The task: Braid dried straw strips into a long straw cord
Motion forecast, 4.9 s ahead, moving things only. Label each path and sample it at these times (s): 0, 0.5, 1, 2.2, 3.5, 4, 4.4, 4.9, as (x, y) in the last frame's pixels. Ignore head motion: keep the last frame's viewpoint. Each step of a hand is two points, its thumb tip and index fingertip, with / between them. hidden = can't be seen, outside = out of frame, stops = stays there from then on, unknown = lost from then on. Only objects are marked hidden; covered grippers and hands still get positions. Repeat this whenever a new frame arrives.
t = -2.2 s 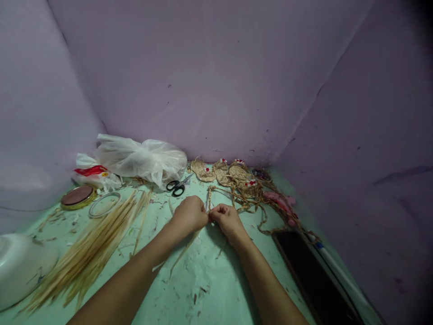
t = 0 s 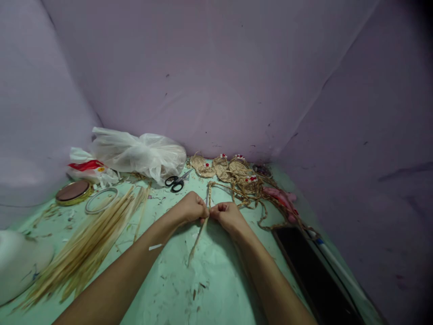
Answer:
left hand: (205, 216)/(206, 219) (209, 218)/(207, 215) (212, 224)/(210, 222) (213, 211)/(214, 214) (207, 213)/(207, 215) (202, 216)/(200, 220) (211, 230)/(213, 223) (209, 215)/(209, 220)
right hand: (210, 213)/(210, 218) (212, 214)/(209, 213) (212, 213)/(210, 212) (207, 210)/(211, 212) (215, 208)/(212, 209) (208, 215)/(210, 216) (209, 217)/(210, 217) (205, 218)/(208, 214)

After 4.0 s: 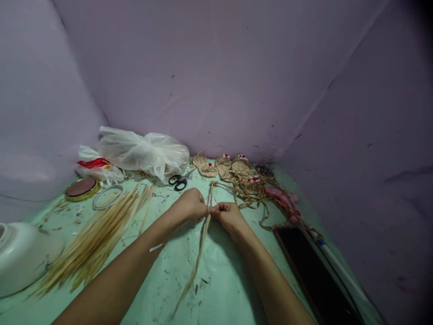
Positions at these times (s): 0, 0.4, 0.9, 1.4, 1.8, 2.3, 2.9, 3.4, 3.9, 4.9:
braided straw cord: (210, 202) (212, 196) (211, 200) (212, 201) (210, 203) (205, 206) (195, 266) (188, 278) (197, 252) (212, 205)
dried straw strip: (145, 217) (145, 217) (145, 217) (145, 217) (145, 217) (145, 217) (145, 217) (145, 217) (160, 216) (231, 230)
left hand: (205, 214)/(203, 218) (214, 228)/(216, 222) (212, 214)/(212, 218) (209, 218)/(210, 221) (207, 218)/(207, 220) (207, 217)/(206, 220) (213, 224)/(212, 222) (216, 222)/(216, 225) unknown
right hand: (211, 213)/(213, 215) (212, 215)/(213, 215) (208, 215)/(211, 212) (215, 216)/(213, 217) (211, 223)/(211, 225) (226, 212)/(226, 217) (186, 196)/(193, 198) (167, 188)/(167, 184) (159, 179)/(161, 181) (221, 216)/(217, 226)

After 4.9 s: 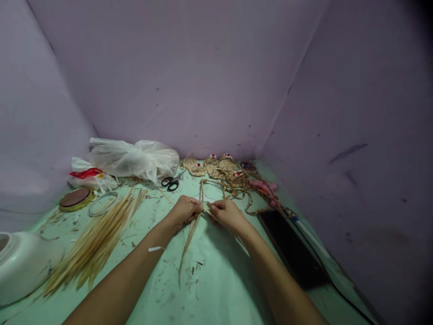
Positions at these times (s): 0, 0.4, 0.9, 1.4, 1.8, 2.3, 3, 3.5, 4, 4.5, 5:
dried straw strip: (220, 218) (211, 212) (207, 211) (220, 227) (223, 232) hidden hidden hidden hidden hidden hidden
left hand: (205, 208)/(201, 212) (205, 209)/(201, 213) (204, 211)/(201, 214) (202, 212)/(202, 214) (202, 211)/(202, 214) (199, 212)/(199, 217) (201, 221)/(202, 221) (201, 210)/(202, 213) stops
right hand: (211, 208)/(208, 218) (213, 210)/(211, 217) (210, 212)/(206, 216) (207, 206)/(203, 215) (205, 213)/(203, 213) (203, 210)/(204, 213) (204, 212)/(203, 211) (203, 209)/(203, 212) (206, 209)/(206, 212) (206, 204)/(209, 208) (208, 211)/(206, 216)

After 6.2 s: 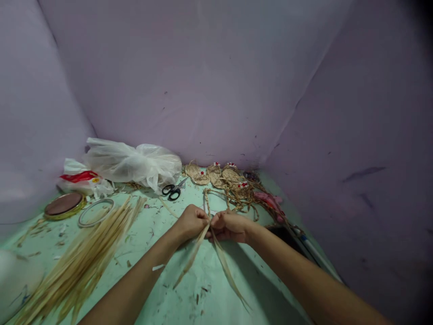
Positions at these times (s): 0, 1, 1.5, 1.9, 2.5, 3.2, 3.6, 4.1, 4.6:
braided straw cord: (206, 207) (208, 208) (208, 206) (211, 209) (210, 213) stops
left hand: (207, 224)/(208, 230) (207, 226)/(205, 230) (209, 232)/(207, 235) (217, 243)/(218, 243) (211, 231)/(211, 237) (211, 233)/(212, 238) (210, 232)/(211, 233) (209, 236)/(211, 238) (208, 236)/(210, 236)
right hand: (212, 229)/(213, 225) (214, 227)/(214, 228) (213, 227)/(213, 228) (214, 224)/(216, 226) (213, 229)/(213, 231) (214, 242)/(211, 244) (219, 222)/(215, 222) (210, 230)/(210, 240) (210, 230)/(206, 233)

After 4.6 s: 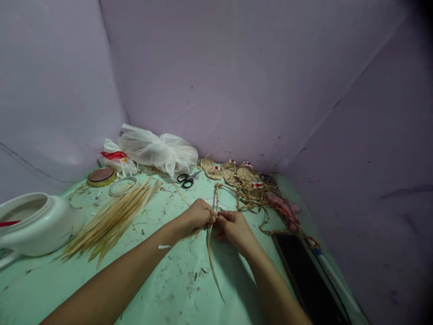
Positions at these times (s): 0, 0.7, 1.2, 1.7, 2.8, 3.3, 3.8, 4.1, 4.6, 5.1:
left hand: (213, 223)/(215, 224) (214, 229)/(215, 234) (217, 225)/(211, 230) (214, 222)/(213, 224) (216, 221)/(216, 223) (212, 228)/(210, 230) (212, 216)/(213, 219) (211, 224)/(210, 228) (213, 226)/(211, 227) (213, 223)/(210, 224)
right hand: (216, 218)/(211, 221) (217, 219)/(219, 221) (216, 216)/(218, 220) (219, 222)/(218, 223) (222, 217)/(217, 220) (217, 223)/(215, 223) (213, 221)/(214, 222) (214, 224)/(212, 225) (215, 244)/(211, 241) (219, 222)/(217, 223)

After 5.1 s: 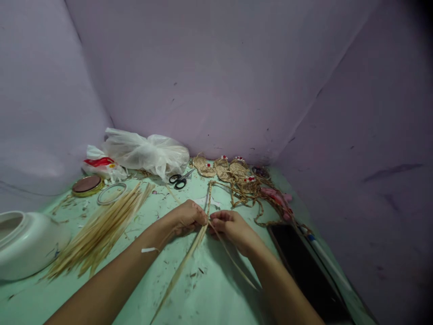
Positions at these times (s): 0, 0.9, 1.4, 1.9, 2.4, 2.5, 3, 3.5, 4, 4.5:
dried straw strip: hidden hidden hidden (233, 232) (226, 239) (227, 242) (213, 226) (230, 249) (235, 253) hidden
right hand: (213, 221)/(211, 221) (164, 189)/(164, 192) (132, 186)/(136, 187) (202, 189)/(213, 200) (221, 221)/(221, 223) (218, 224)/(216, 227) (213, 229)/(212, 231) (213, 221)/(211, 227) (211, 226)/(209, 228) (208, 225)/(209, 226)

